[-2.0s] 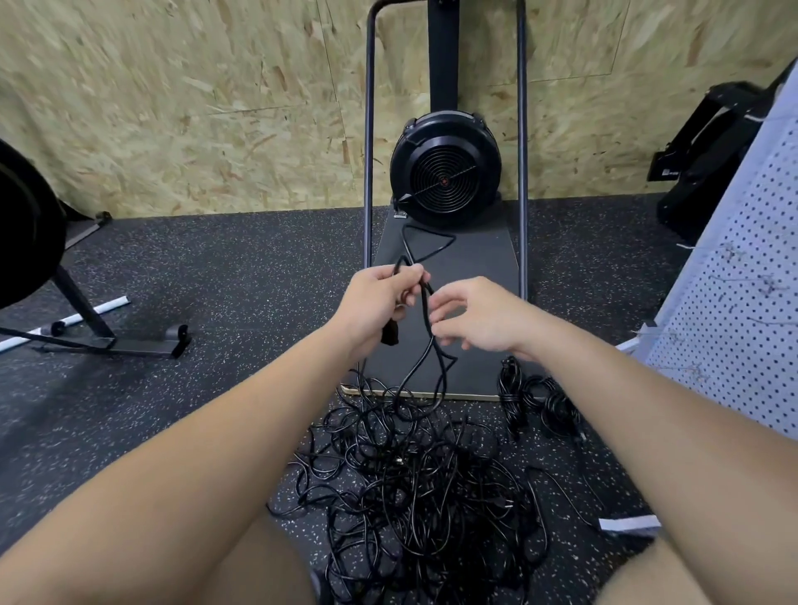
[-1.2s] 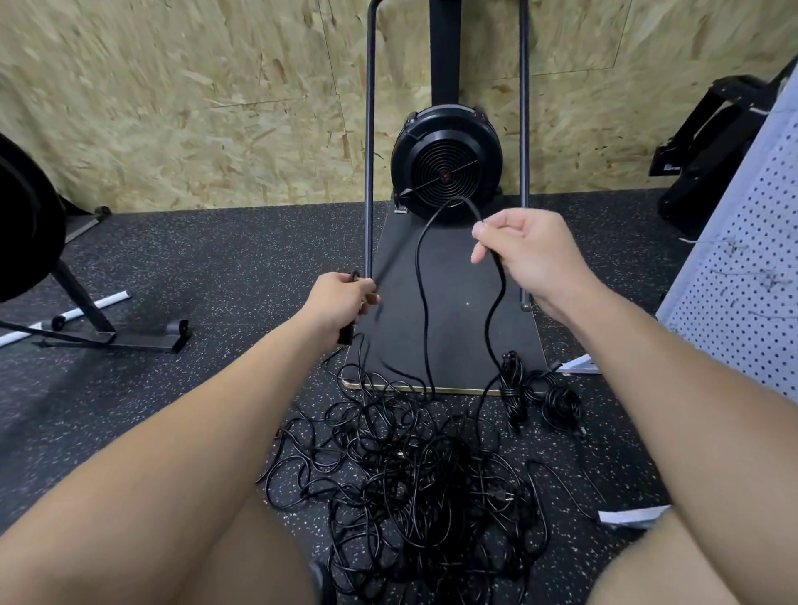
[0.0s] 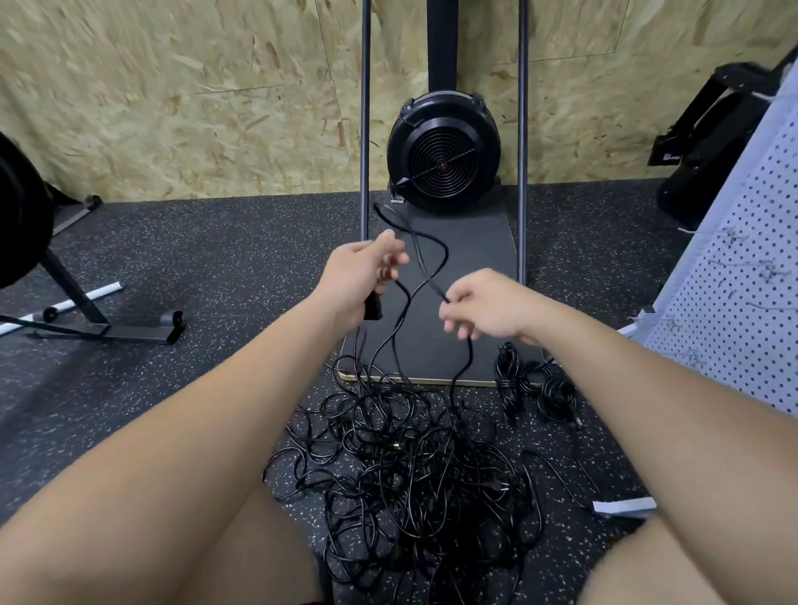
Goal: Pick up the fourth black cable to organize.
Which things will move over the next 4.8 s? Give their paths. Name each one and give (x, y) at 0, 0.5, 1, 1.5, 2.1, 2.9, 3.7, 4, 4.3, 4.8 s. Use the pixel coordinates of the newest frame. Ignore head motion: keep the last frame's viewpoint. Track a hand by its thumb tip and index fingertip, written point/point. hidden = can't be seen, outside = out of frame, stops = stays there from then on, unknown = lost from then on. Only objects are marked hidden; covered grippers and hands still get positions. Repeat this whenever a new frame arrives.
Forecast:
black power cable: (414, 293) (394, 336) (413, 292) (427, 311) (443, 320) (434, 305) (429, 342) (435, 335) (427, 324) (405, 328)
left hand: (393, 239)/(402, 251) (369, 284)/(384, 312) (392, 280)/(394, 296) (398, 264)/(424, 273) (435, 288)/(429, 327) (412, 245)/(416, 270) (431, 316)/(426, 339) (430, 336)/(420, 345) (400, 299)/(390, 313) (413, 277)/(420, 290)
right hand: (448, 313)/(451, 325) (438, 287)/(430, 254) (425, 286)/(431, 300) (452, 366)/(449, 367) (441, 333)/(441, 332) (440, 348)/(441, 346) (421, 347)/(443, 341) (441, 333)/(469, 347) (473, 352)/(481, 359) (445, 379)/(452, 376)

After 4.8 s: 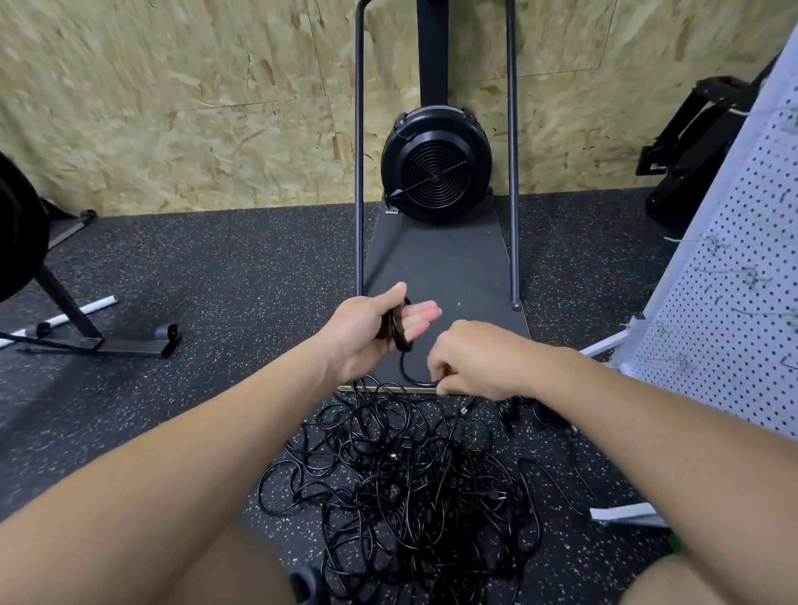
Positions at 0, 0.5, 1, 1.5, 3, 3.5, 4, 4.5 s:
black power cable: (400, 339) (422, 345) (427, 337) (399, 325) (426, 347) (408, 309) (413, 341) (422, 322)
left hand: (408, 289)/(414, 302) (439, 305)/(434, 347) (430, 301)/(426, 321) (398, 281)/(402, 288) (430, 314)/(438, 330) (386, 273)/(394, 284) (428, 297)/(425, 338) (417, 291)/(421, 301)
right hand: (440, 389)/(447, 386) (431, 333)/(445, 318) (447, 372)/(426, 339) (435, 377)/(422, 368) (443, 300)/(447, 323) (460, 379)/(458, 372) (418, 335)/(448, 324) (456, 379)/(454, 359)

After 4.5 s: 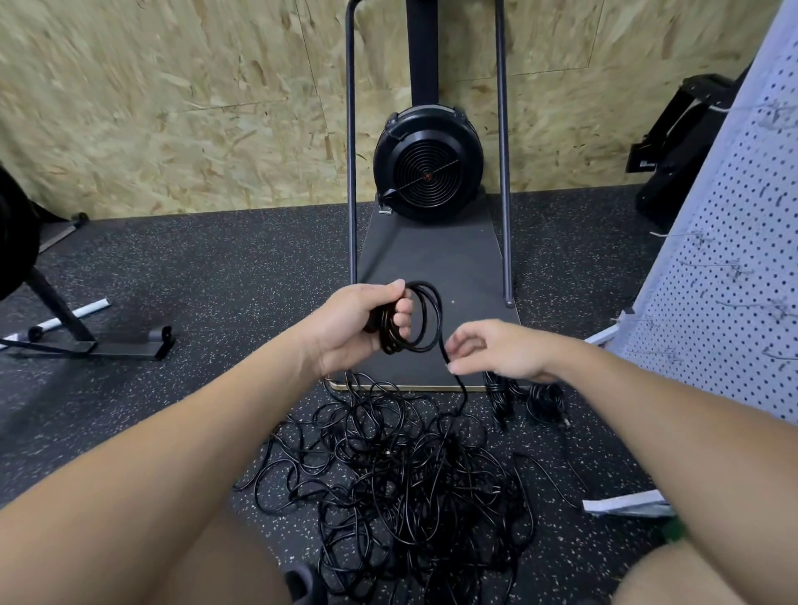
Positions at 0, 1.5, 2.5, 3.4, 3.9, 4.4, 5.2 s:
black power cable: (411, 318) (410, 323) (375, 299) (395, 322) (413, 349) (430, 312) (421, 317)
left hand: (407, 288)/(410, 297) (418, 298)/(410, 316) (359, 274)/(355, 280) (419, 282)/(421, 313) (415, 349)/(422, 340) (421, 301)/(417, 291) (415, 304)/(413, 288)
right hand: (446, 374)/(445, 355) (443, 307)/(438, 338) (465, 316)/(472, 305) (419, 308)/(428, 304) (402, 312)/(405, 306) (440, 268)/(445, 300) (427, 290)/(437, 314)

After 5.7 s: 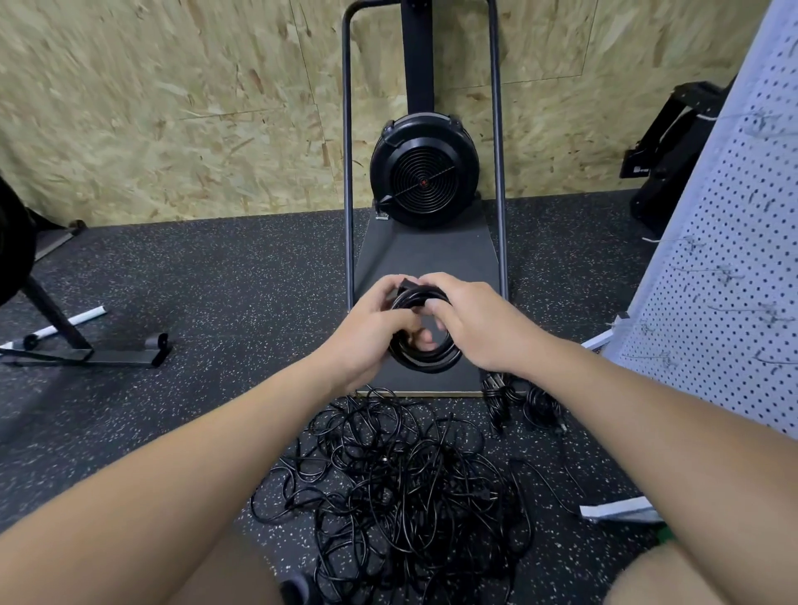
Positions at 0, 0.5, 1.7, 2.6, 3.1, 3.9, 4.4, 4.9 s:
black power cable: (423, 328) (422, 327) (427, 339) (424, 336) (421, 330) (414, 285) (430, 320) (445, 328)
left hand: (419, 330)/(424, 297) (419, 312)/(417, 297) (422, 277)/(420, 301) (417, 266)/(427, 296) (416, 267)/(401, 295) (413, 283)/(389, 264) (423, 321)/(413, 281) (441, 312)/(455, 277)
right hand: (431, 300)/(416, 286) (427, 298)/(441, 311) (462, 292)/(464, 299) (439, 290)/(422, 325) (418, 360)/(412, 344) (467, 272)/(442, 277) (450, 286)/(430, 303) (463, 285)/(464, 288)

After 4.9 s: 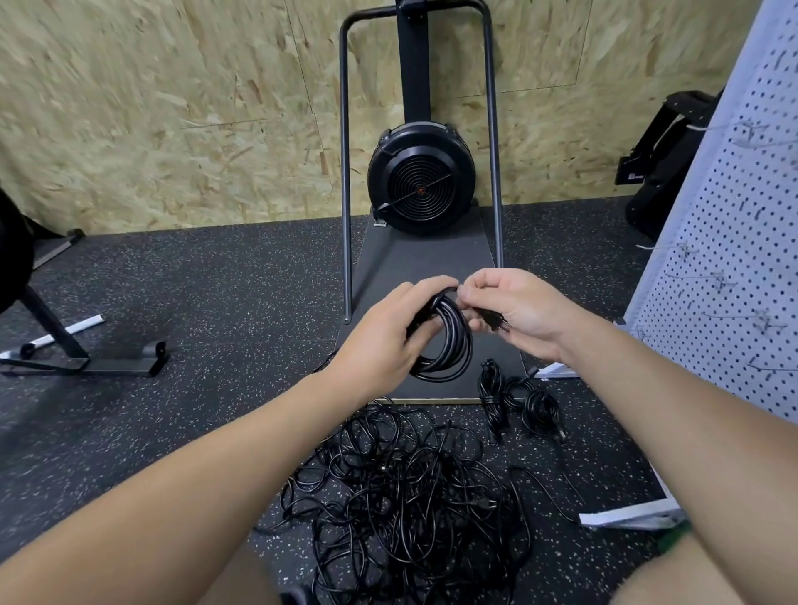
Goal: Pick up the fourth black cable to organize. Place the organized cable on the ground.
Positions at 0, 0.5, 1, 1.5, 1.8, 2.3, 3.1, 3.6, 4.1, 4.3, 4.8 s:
black power cable: (441, 337) (421, 322) (422, 324) (403, 320) (408, 322) (414, 328) (409, 338) (418, 324) (524, 345) (545, 388) (551, 435)
left hand: (437, 321)/(450, 286) (414, 303)/(416, 285) (418, 299)/(407, 283) (399, 298)/(391, 306) (399, 302)/(392, 302) (420, 311)/(412, 324) (415, 290)/(410, 312) (421, 267)/(412, 290) (501, 343)/(513, 331) (525, 381)/(537, 374) (544, 420)/(532, 418)
right hand: (459, 294)/(460, 297) (414, 324)/(444, 298) (433, 326)/(418, 310) (415, 327)/(437, 298) (404, 342)/(414, 319) (423, 308)/(442, 322) (434, 349)/(427, 311) (419, 302)/(428, 308) (528, 328)/(530, 327) (551, 369)/(554, 375) (565, 414)/(561, 408)

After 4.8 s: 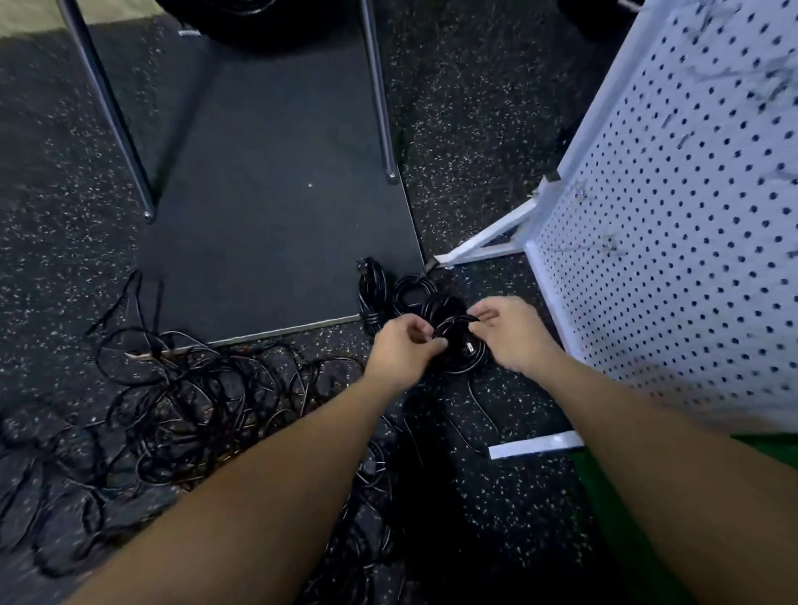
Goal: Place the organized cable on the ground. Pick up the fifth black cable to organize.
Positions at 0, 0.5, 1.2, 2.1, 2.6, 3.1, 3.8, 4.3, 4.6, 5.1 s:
black power cable: hidden hidden (288, 409) outside outside outside outside outside outside outside
left hand: (446, 343)/(429, 343) (416, 339)/(418, 348) (270, 427)/(275, 410) outside outside outside outside outside outside/(34, 439) outside
right hand: (473, 329)/(468, 321) (454, 321)/(450, 319) (299, 413)/(287, 387) unknown

